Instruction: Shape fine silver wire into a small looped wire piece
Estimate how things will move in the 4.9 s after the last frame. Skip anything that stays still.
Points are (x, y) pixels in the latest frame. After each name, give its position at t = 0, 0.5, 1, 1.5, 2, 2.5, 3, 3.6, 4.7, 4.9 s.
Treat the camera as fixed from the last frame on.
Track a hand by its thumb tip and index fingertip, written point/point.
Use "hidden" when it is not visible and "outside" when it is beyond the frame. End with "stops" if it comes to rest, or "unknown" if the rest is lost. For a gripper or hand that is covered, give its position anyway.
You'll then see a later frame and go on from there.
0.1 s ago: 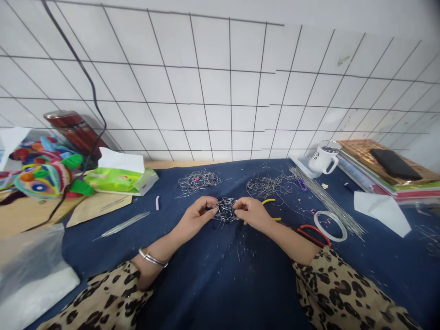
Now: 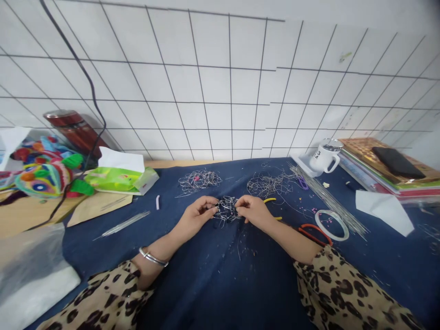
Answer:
left hand: (217, 209)/(219, 202) (215, 209)/(216, 207) (216, 211)/(221, 204) (222, 214)/(225, 198) (223, 215)/(226, 211) (223, 217)/(227, 206) (222, 217)/(224, 208) (225, 221)/(229, 215) (221, 221)/(222, 212) (221, 213)/(222, 209)
right hand: (239, 210)/(237, 208) (241, 210)/(238, 204) (242, 208)/(239, 204) (236, 213)/(232, 202) (233, 215)/(232, 207) (234, 215)/(232, 215) (236, 213)/(234, 201) (235, 211)/(230, 207) (239, 212)/(236, 216) (236, 213)/(236, 218)

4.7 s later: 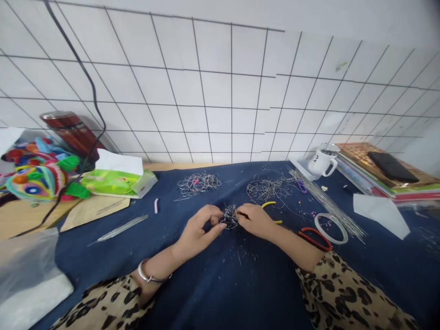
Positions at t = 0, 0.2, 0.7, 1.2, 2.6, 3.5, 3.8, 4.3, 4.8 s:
small looped silver wire piece with dark beads: (230, 217) (228, 218) (224, 221) (221, 225) (221, 217) (237, 203) (249, 207) (247, 188) (214, 193)
left hand: (222, 225)/(223, 216) (222, 217)/(222, 213) (221, 214)/(222, 215) (216, 222)/(220, 213) (212, 231)/(214, 213) (223, 204)/(221, 197) (223, 199)/(223, 196) (220, 200)/(222, 198) (194, 188)/(213, 181)
right hand: (239, 216)/(236, 219) (237, 217)/(236, 222) (232, 224)/(235, 227) (235, 221)/(231, 214) (232, 223)/(232, 210) (254, 201)/(246, 196) (260, 197)/(255, 198) (251, 180)/(247, 181) (220, 182)/(218, 181)

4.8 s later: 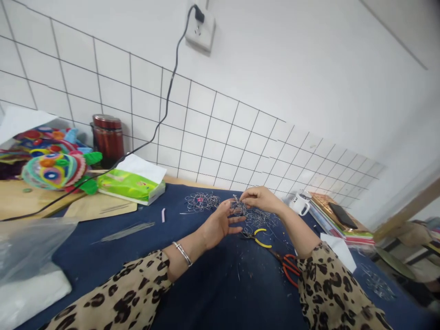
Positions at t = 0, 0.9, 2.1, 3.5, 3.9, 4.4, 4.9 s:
small looped silver wire piece with dark beads: (238, 209) (236, 200) (238, 211) (238, 210) (239, 212) stops
left hand: (228, 203)/(236, 201) (227, 200)/(225, 201) (231, 210)/(226, 214) (230, 212)/(227, 210) (235, 225)/(235, 198) (234, 221)/(235, 208) (233, 217)/(237, 204)
right hand: (245, 202)/(241, 201) (251, 204)/(248, 201) (246, 216)/(247, 214) (247, 215)/(246, 213) (247, 218)/(247, 215) (249, 217)/(249, 216) (250, 215)/(251, 216)

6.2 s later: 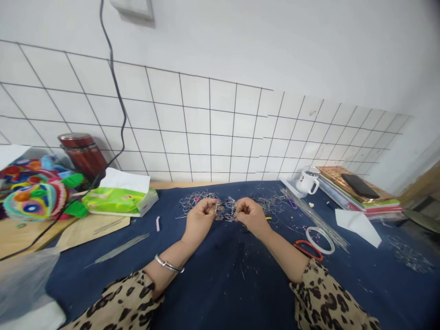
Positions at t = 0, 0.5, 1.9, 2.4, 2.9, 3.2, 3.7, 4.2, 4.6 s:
small looped silver wire piece with dark beads: (225, 210) (226, 216) (228, 214) (222, 214) (221, 186) (230, 175) (223, 176) (222, 171) (222, 170)
left hand: (217, 207)/(219, 201) (219, 216)/(226, 211) (219, 214)/(219, 211) (220, 215)/(219, 212) (223, 186)/(221, 183) (231, 180)/(227, 178) (227, 178)/(224, 176) (227, 179)/(223, 177) (218, 174)/(221, 171)
right hand: (239, 216)/(239, 213) (233, 222)/(231, 219) (238, 218)/(238, 214) (229, 214)/(227, 213) (224, 185)/(222, 182) (234, 172)/(232, 170) (225, 177)/(223, 174) (223, 165)/(220, 164) (225, 162)/(223, 162)

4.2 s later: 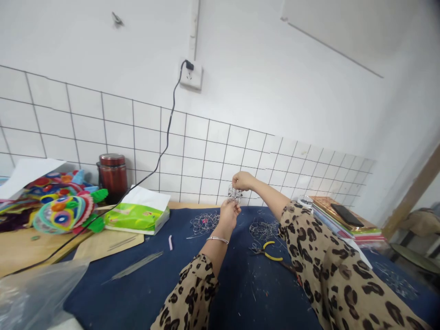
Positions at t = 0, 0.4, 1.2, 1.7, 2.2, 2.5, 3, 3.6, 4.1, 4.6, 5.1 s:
small looped silver wire piece with dark beads: (235, 194) (237, 193) (238, 193) (239, 197) (236, 200) (235, 201) (235, 205) (232, 209) (234, 211) (234, 207) (235, 206)
left hand: (238, 201)/(235, 200) (235, 197)/(236, 195) (237, 197)/(230, 192) (239, 201)/(235, 199) (231, 202)/(227, 200) (231, 201)/(228, 200) (231, 207)/(226, 204) (228, 208)/(224, 206) (233, 212)/(230, 209) (230, 208)/(225, 206) (230, 206)/(226, 206)
right hand: (237, 189)/(234, 188) (240, 187)/(237, 187) (244, 189)/(241, 185) (244, 194)/(242, 191) (244, 201)/(243, 198) (242, 204)/(239, 199) (242, 206)/(240, 204) (242, 209)/(239, 208) (240, 208)/(238, 209) (244, 204)/(242, 207) (244, 203)/(242, 205)

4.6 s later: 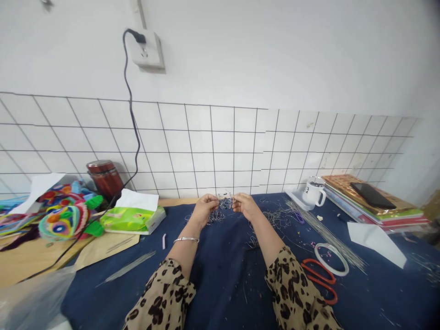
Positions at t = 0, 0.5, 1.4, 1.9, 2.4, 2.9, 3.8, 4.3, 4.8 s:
left hand: (220, 202)/(216, 200) (220, 200)/(217, 200) (221, 200)/(218, 200) (225, 202)/(222, 202) (223, 202)/(220, 201) (227, 206)/(227, 200) (225, 200)/(222, 201) (224, 201)/(222, 201) (231, 205)/(229, 201)
right hand: (235, 196)/(235, 199) (236, 195)/(235, 197) (231, 203)/(230, 200) (230, 205)/(230, 203) (237, 203)/(239, 200) (238, 202)/(236, 199) (237, 200)/(238, 199) (236, 201)/(236, 199) (234, 203)/(234, 202)

